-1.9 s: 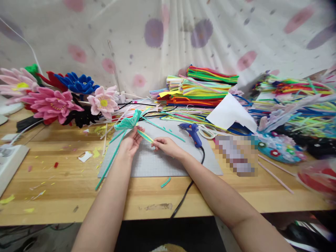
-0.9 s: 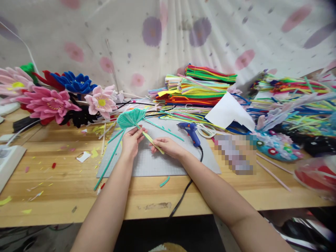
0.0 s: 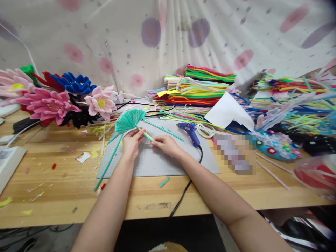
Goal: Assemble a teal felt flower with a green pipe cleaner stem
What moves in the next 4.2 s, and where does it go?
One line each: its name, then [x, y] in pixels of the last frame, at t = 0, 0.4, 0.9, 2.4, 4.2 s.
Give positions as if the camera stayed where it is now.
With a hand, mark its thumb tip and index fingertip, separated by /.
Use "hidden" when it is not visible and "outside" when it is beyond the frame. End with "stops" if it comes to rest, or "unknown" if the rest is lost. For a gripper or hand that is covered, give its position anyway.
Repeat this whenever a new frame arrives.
teal flower with stem: [131, 122] [131, 122] [133, 121] [126, 107] [150, 109]
left hand: [145, 130]/[142, 129] [145, 131]/[140, 132] [145, 128]/[146, 128] [140, 115]/[139, 118] [35, 106]/[40, 107]
right hand: [150, 143]/[151, 146] [149, 142]/[149, 146] [148, 139]/[149, 145] [151, 141]/[153, 145] [151, 126]/[151, 131]

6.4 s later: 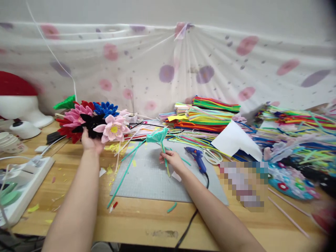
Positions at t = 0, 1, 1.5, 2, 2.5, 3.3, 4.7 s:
teal flower with stem: [158, 137] [156, 137] [154, 136] [155, 137] [159, 135] [155, 138] [145, 135]
green pipe cleaner: [182, 158] [182, 158] [182, 158] [182, 158] [182, 158] [182, 158] [169, 143]
bunch of pink, red, blue and black flowers: [92, 120] [102, 131] [94, 120] [95, 118] [99, 121] stops
left hand: [84, 126]/[97, 123] [114, 144]/[109, 143] [102, 131]/[84, 124] [100, 132]/[87, 125] [104, 139]/[87, 131] [159, 147]/[161, 150] [148, 144]/[149, 142]
right hand: [159, 154]/[160, 155] [158, 154]/[159, 155] [156, 153]/[157, 155] [157, 154]/[158, 156] [161, 152]/[161, 153] [157, 154]/[158, 156] [169, 148]/[164, 142]

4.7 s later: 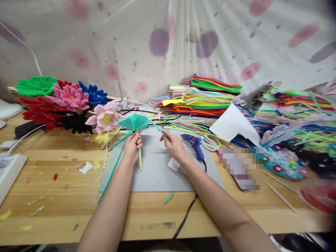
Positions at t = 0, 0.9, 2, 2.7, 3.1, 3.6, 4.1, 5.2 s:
teal flower with stem: [135, 123] [134, 124] [141, 125] [136, 124] [138, 123] [148, 126] [151, 128] [151, 128]
blue hot glue gun: [195, 143] [195, 143] [195, 143] [195, 143] [195, 143] [192, 129] [172, 136] [170, 136]
green pipe cleaner: [163, 132] [158, 134] [174, 137] [158, 140] [169, 143] stops
left hand: [140, 133]/[140, 132] [134, 129]/[140, 134] [141, 130]/[144, 136] [141, 133]/[142, 133] [145, 136]/[145, 131] [150, 137]/[153, 137] [154, 139]/[154, 139] [155, 139]/[154, 139]
right hand: [163, 137]/[158, 131] [153, 134]/[152, 134] [146, 134]/[146, 134] [152, 141]/[151, 134] [194, 153]/[204, 158] [184, 134]/[183, 134] [166, 141]/[169, 144] [164, 141]/[166, 142]

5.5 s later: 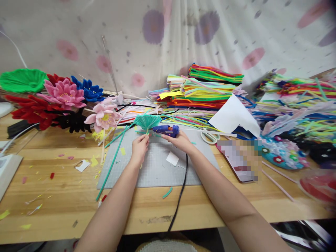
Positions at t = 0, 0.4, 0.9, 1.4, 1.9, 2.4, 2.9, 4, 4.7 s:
teal flower with stem: [148, 123] [147, 123] [147, 123] [147, 123] [146, 123] [143, 123] [136, 119] [133, 120] [138, 121]
blue hot glue gun: [168, 131] [167, 132] [168, 131] [169, 131] [167, 133] [180, 127] [187, 129] [189, 132] [189, 132]
green pipe cleaner: [168, 139] [168, 139] [168, 139] [168, 139] [167, 140] [167, 139] [164, 139] [161, 131] [151, 122]
left hand: [152, 134]/[151, 135] [151, 134]/[151, 135] [152, 134]/[152, 135] [151, 134]/[151, 135] [151, 135]/[151, 135] [148, 134]/[148, 134] [141, 132]/[143, 131] [137, 133]/[140, 131] [140, 130]/[144, 133]
right hand: [162, 136]/[164, 138] [161, 138]/[163, 138] [161, 136]/[163, 136] [162, 137]/[163, 137] [161, 139]/[162, 137] [174, 133]/[174, 131] [182, 136]/[187, 134] [153, 132]/[153, 133] [146, 126]/[148, 125]

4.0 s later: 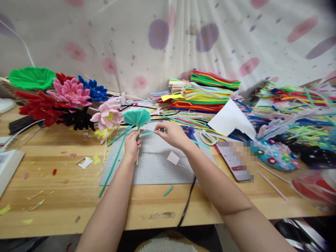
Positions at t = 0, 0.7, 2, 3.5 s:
green pipe cleaner: [164, 131] [154, 122] [173, 128] [172, 125]
left hand: [140, 132]/[143, 131] [144, 129]/[147, 132] [144, 131]/[146, 136] [148, 131]/[148, 133]
right hand: [156, 131]/[156, 132] [150, 126]/[151, 124] stops

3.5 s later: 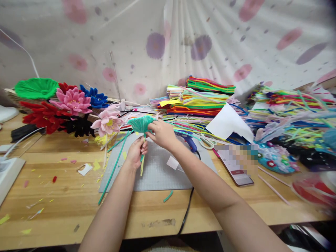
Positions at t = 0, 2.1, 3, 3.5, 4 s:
green pipe cleaner: [171, 130] [133, 118] [165, 126] [165, 137] [164, 123]
right hand: [147, 132]/[149, 131] [139, 127]/[141, 130] [166, 125]/[163, 126] [149, 137]/[145, 138] [158, 131]/[157, 130]

